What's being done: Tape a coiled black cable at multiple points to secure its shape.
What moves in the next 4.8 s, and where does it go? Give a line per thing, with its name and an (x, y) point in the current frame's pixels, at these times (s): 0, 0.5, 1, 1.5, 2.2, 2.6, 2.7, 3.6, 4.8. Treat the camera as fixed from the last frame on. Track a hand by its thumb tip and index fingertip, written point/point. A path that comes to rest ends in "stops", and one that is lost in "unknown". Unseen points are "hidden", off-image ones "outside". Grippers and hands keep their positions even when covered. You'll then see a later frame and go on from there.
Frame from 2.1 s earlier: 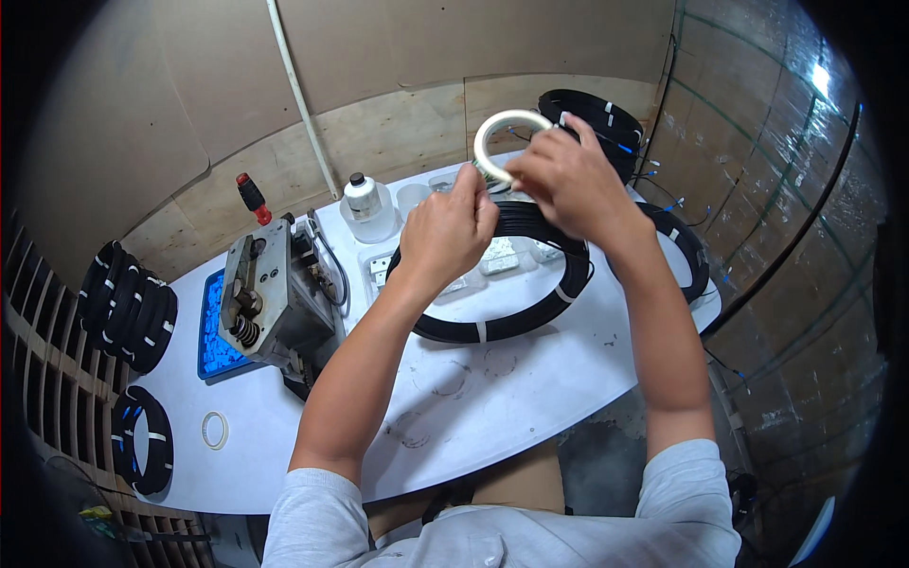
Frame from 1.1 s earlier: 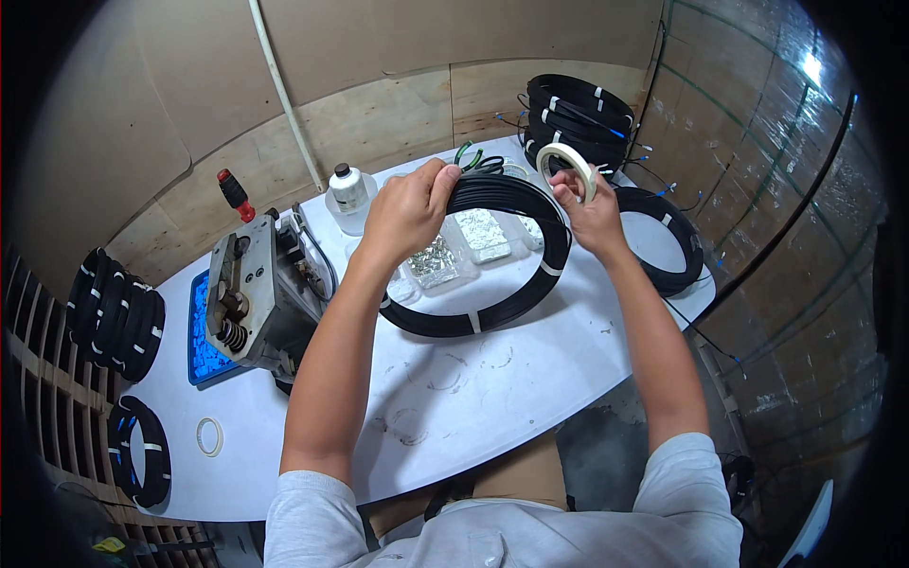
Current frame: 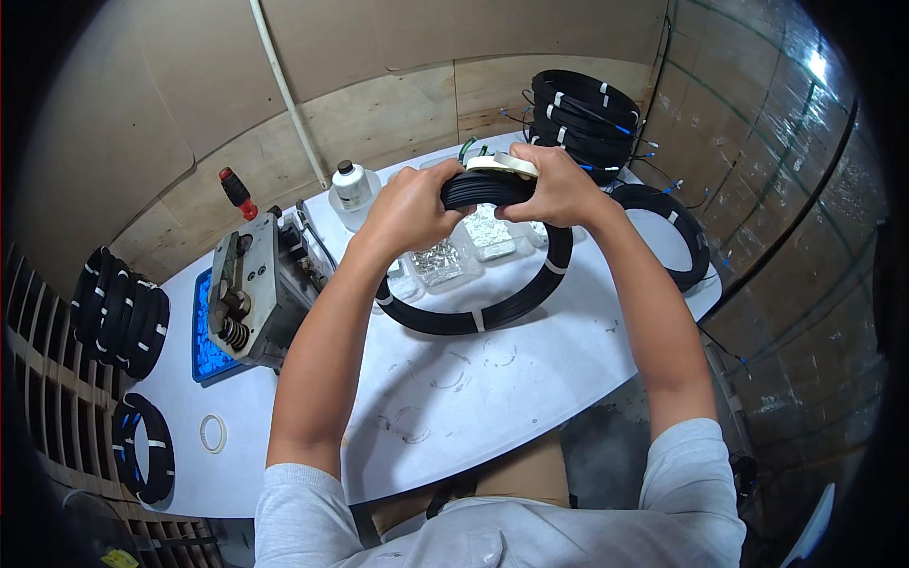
roll of white masking tape: (501, 166) (506, 166) (502, 164) (507, 168) (514, 174) (514, 174) (511, 174) (508, 171) (556, 141)
left hand: (469, 211)/(462, 188) (439, 212)/(422, 202) (442, 218)/(433, 200) (467, 211)/(456, 199) (476, 219)/(467, 191) (481, 213)/(462, 185) (480, 214)/(460, 187) (469, 210)/(477, 173) (475, 211)/(458, 187)
right hand: (505, 217)/(510, 174) (512, 212)/(513, 181) (510, 211)/(509, 181) (506, 221)/(505, 183) (508, 222)/(504, 184) (513, 184)/(499, 184) (506, 189)/(496, 185) (497, 181)/(489, 186) (550, 122)/(551, 116)

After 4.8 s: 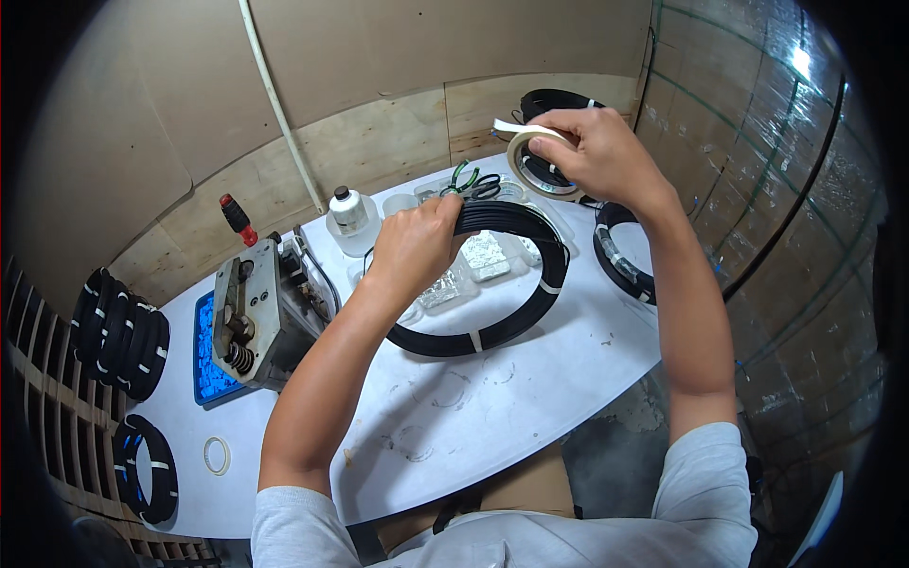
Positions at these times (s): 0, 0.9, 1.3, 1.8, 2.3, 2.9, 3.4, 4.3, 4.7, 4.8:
roll of white masking tape: (544, 163) (509, 222) (496, 287) (478, 293) (472, 298) (470, 274) (476, 265) (464, 176) (462, 155) (480, 177)
left hand: (468, 234)/(451, 211) (462, 233)/(463, 200) (460, 230)/(453, 221) (452, 232)/(452, 210) (460, 234)/(451, 220) (476, 239)/(445, 222) (462, 245)/(451, 222) (451, 242)/(445, 227) (446, 231)/(439, 223) (445, 229)/(438, 221)
right hand: (537, 145)/(539, 138) (491, 195)/(507, 190) (482, 250)/(476, 247) (470, 262)/(466, 259) (471, 253)/(461, 261) (477, 266)/(483, 254) (465, 216)/(451, 212) (460, 171)/(471, 143) (472, 190)/(497, 160) (482, 233)/(510, 207)

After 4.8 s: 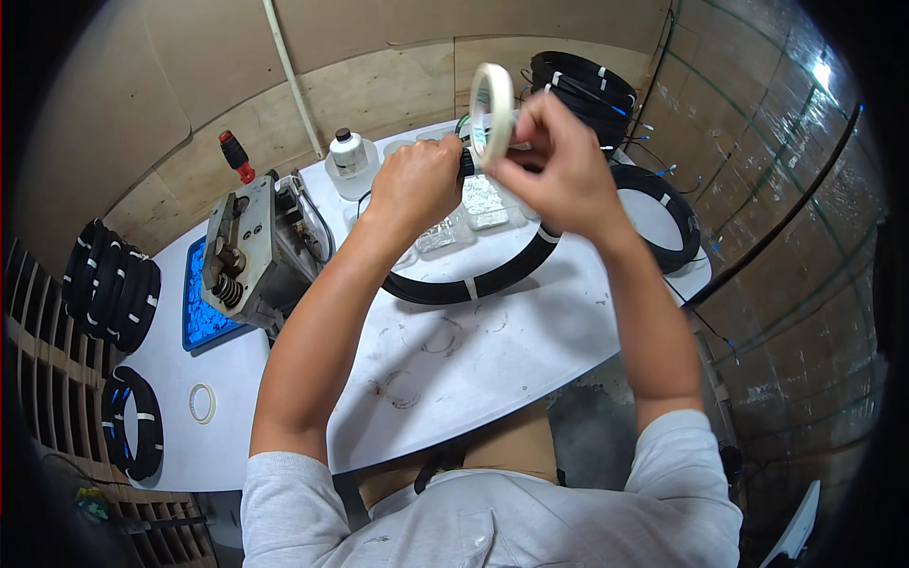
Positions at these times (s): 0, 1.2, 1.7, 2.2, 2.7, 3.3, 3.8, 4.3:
roll of white masking tape: (490, 115) (490, 226) (497, 243) (499, 237) (494, 229) (487, 221) (487, 210) (486, 179)
left hand: (449, 170)/(443, 162) (453, 170)/(448, 160) (457, 172)/(452, 162) (459, 174)/(453, 161) (461, 172)/(455, 159) (453, 171)/(447, 160) (469, 174)/(439, 163) (493, 183)/(447, 162)
right hand: (489, 170)/(518, 146) (477, 187)/(473, 192) (488, 191)/(488, 201) (491, 183)/(484, 202) (484, 177)/(479, 192) (477, 175)/(477, 195) (482, 201)/(483, 195) (494, 183)/(535, 121)

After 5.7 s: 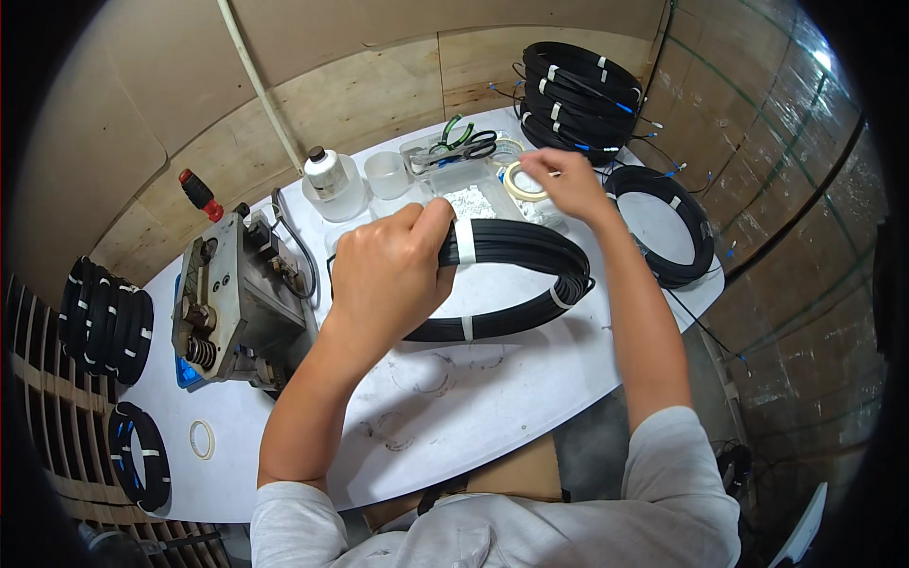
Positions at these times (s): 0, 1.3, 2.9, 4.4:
black cable coil with white tape bands: (466, 280) (484, 273) (479, 263) (470, 262)
roll of white masking tape: (528, 180) hidden hidden (552, 196)
left hand: (437, 251)/(435, 232) (406, 243)/(399, 212) (409, 232)/(388, 217) (438, 209)/(429, 195)
right hand: (529, 170)/(521, 163) (511, 255)/(489, 203) (502, 254)/(508, 207) (526, 209)/(525, 185)

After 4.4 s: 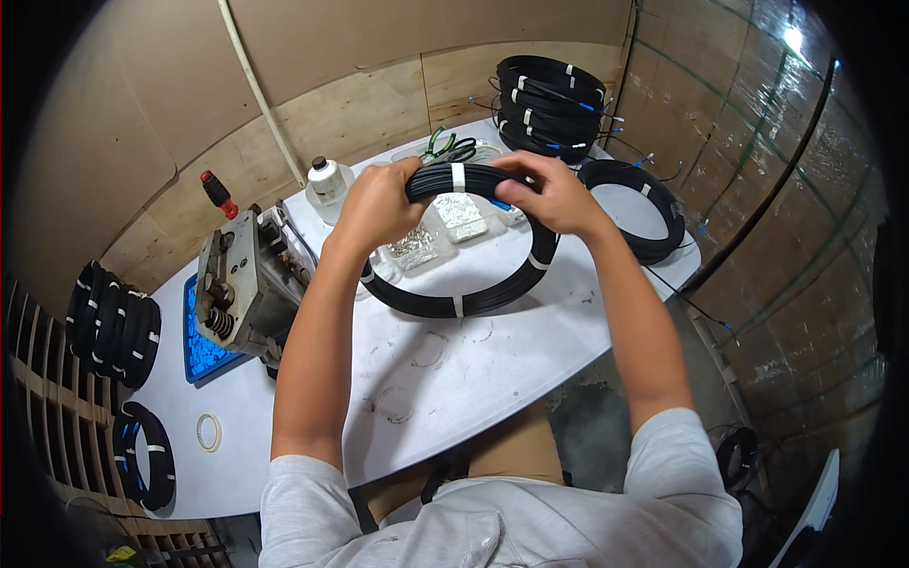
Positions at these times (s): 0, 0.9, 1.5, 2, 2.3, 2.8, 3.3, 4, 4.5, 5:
left hand: (428, 197)/(420, 187) (456, 201)/(413, 198) (444, 201)/(405, 196) (402, 207)/(405, 176) (399, 211)/(405, 178) (416, 202)/(412, 174) (402, 221)/(375, 196) (397, 230)/(383, 227) (404, 226)/(389, 220) (395, 224)/(383, 215)
right hand: (501, 191)/(500, 174) (533, 228)/(544, 222) (530, 203)/(543, 207) (505, 208)/(509, 178) (490, 201)/(501, 166) (531, 187)/(508, 169) (523, 204)/(510, 198) (501, 197)/(494, 178) (508, 185)/(504, 184) (498, 182)/(502, 175)

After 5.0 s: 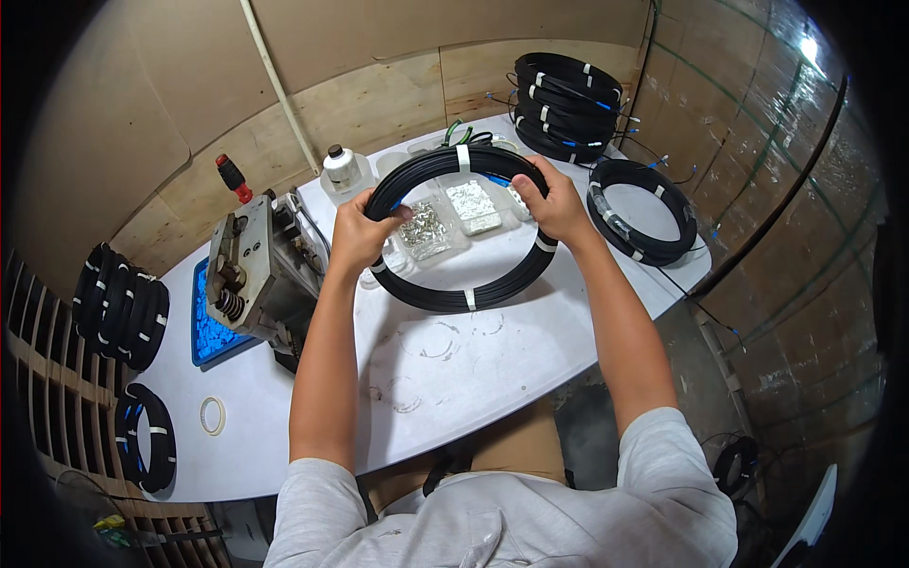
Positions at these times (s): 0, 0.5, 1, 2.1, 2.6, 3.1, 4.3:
right hand: (514, 176)/(518, 170) (505, 179)/(512, 173) (497, 189)/(507, 167) (529, 168)/(516, 177) (533, 162)/(524, 178) (548, 160)/(524, 179) (523, 179)/(521, 190)

